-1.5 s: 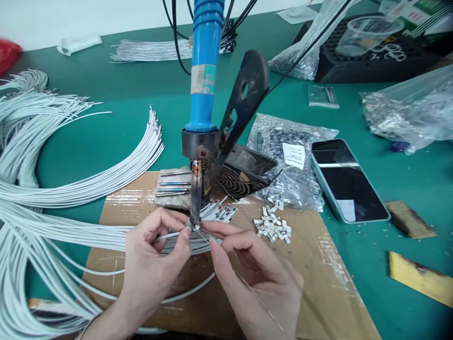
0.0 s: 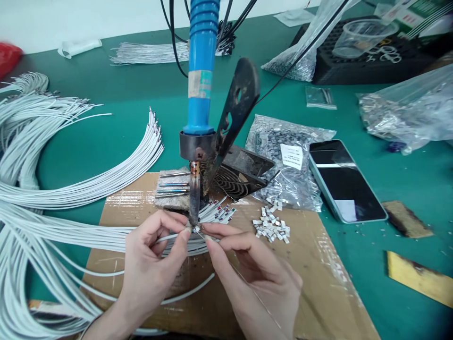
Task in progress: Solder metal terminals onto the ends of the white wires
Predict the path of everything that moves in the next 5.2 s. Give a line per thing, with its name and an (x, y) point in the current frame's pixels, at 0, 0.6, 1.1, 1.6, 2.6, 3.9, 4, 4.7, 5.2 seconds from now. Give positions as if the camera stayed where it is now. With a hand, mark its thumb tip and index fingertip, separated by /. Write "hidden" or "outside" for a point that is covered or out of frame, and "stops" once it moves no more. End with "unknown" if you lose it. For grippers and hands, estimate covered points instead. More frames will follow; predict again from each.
thin solder wire: (251, 290) (248, 290) (250, 290) (344, 273) (356, 304) (271, 325) (258, 338) outside outside
white wire with terminal: (168, 237) (167, 237) (167, 241) (200, 338) (195, 288) stops
white wire: hidden hidden hidden hidden outside (173, 305) (173, 305) (173, 306) (179, 319)
left hand: (189, 228)/(187, 237) (186, 227)/(186, 236) (186, 229)/(187, 240) (180, 302)/(193, 302) outside (201, 293)/(193, 301) (201, 294)/(188, 304) (199, 296)/(190, 311) (206, 309)/(199, 331)
right hand: (209, 239)/(213, 256) (207, 239)/(210, 256) (208, 239)/(210, 255) (377, 258)/(307, 240) (297, 240)/(294, 240) (219, 281)/(211, 280) (203, 290)/(192, 284) (256, 281)/(242, 278) (213, 314)/(192, 313)

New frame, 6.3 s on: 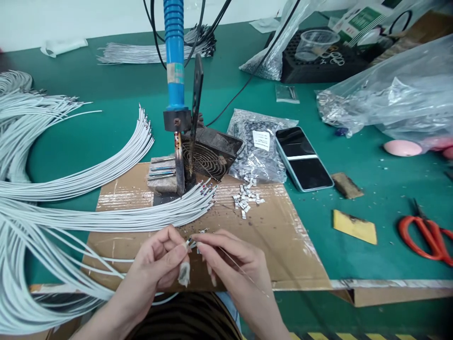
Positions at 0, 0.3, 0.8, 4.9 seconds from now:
thin solder wire: (241, 269) (239, 273) (238, 270) (263, 286)
small metal terminal: (196, 247) (195, 251) (197, 254) (226, 264)
left hand: (194, 240)/(181, 255) (195, 242)/(180, 256) (197, 244)/(182, 257) (199, 291)/(206, 272)
right hand: (198, 244)/(191, 238) (194, 246)/(186, 242) (194, 245)/(189, 244) (226, 258)/(225, 259)

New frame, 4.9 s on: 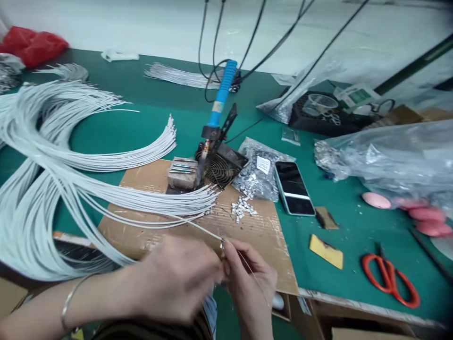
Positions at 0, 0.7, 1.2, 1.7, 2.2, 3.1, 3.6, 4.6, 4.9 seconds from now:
thin solder wire: (248, 265) (229, 236) (229, 233) (215, 241) (226, 233) (230, 239) (240, 236) (232, 247) (234, 239)
small metal terminal: (222, 246) (200, 223) (201, 221) (198, 221) (196, 220) hidden hidden hidden (203, 223)
left hand: (200, 254)/(208, 242) (196, 214)/(190, 230) (193, 217)/(193, 228) (193, 207)/(189, 217) (195, 212)/(190, 222) (199, 212)/(187, 225) (198, 213)/(187, 226) (199, 215)/(188, 224) (198, 217)/(189, 223)
right hand: (224, 240)/(221, 244) (201, 217)/(197, 222) (199, 215)/(197, 220) (195, 220)/(190, 213) (196, 215)/(189, 212) (200, 223)/(191, 216) (208, 222)/(202, 216) (211, 225)/(205, 214) (205, 221)/(202, 221)

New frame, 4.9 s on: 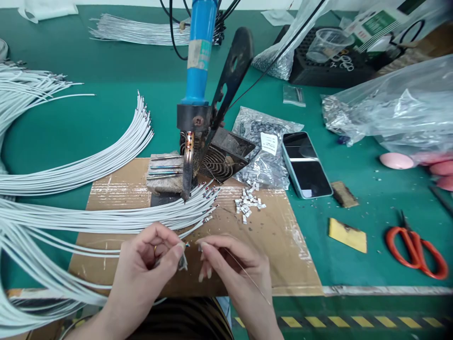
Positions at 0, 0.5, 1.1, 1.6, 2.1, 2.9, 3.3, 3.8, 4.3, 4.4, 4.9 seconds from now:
thin solder wire: (244, 270) (238, 273) (256, 281) (245, 267) (242, 266) (241, 264) (244, 265) (230, 249) (226, 242) stops
white wire: (163, 257) (168, 258) (159, 249) (169, 256) (170, 253) (169, 251) (170, 242) (162, 224) (163, 214) stops
small metal terminal: (200, 248) (192, 255) (195, 249) (198, 245) (197, 244) (196, 243) (199, 235) (189, 214) (189, 204) stops
left hand: (191, 244)/(180, 254) (195, 246)/(187, 256) (188, 234)/(177, 247) (195, 245)/(187, 255) (195, 246)/(188, 252) (189, 239)/(186, 252) (190, 231)/(185, 242) (182, 213)/(177, 221) (187, 204)/(180, 210) stops
right hand: (201, 245)/(197, 246) (192, 250)/(189, 252) (219, 249)/(210, 242) (199, 240)/(196, 242) (197, 239)/(193, 238) (198, 240)/(193, 239) (220, 232)/(199, 222) (217, 218)/(215, 240) (205, 216)/(207, 230) stops

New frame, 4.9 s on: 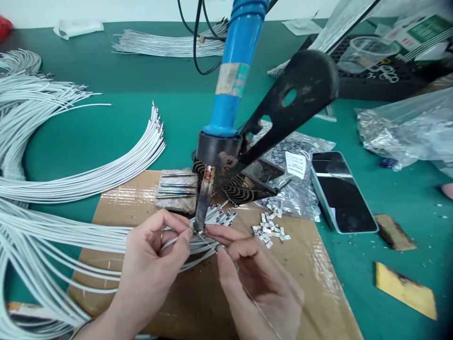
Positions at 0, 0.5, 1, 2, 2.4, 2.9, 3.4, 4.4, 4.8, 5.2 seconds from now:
thin solder wire: (246, 291) (247, 294) (247, 296) (248, 297) stops
right hand: (219, 248)/(223, 270) (220, 248)/(223, 272) (218, 249)/(221, 270) (215, 250)/(219, 267) (216, 250)/(219, 267) (216, 248)/(220, 266) (216, 249)/(219, 267) (213, 247)/(216, 264) stops

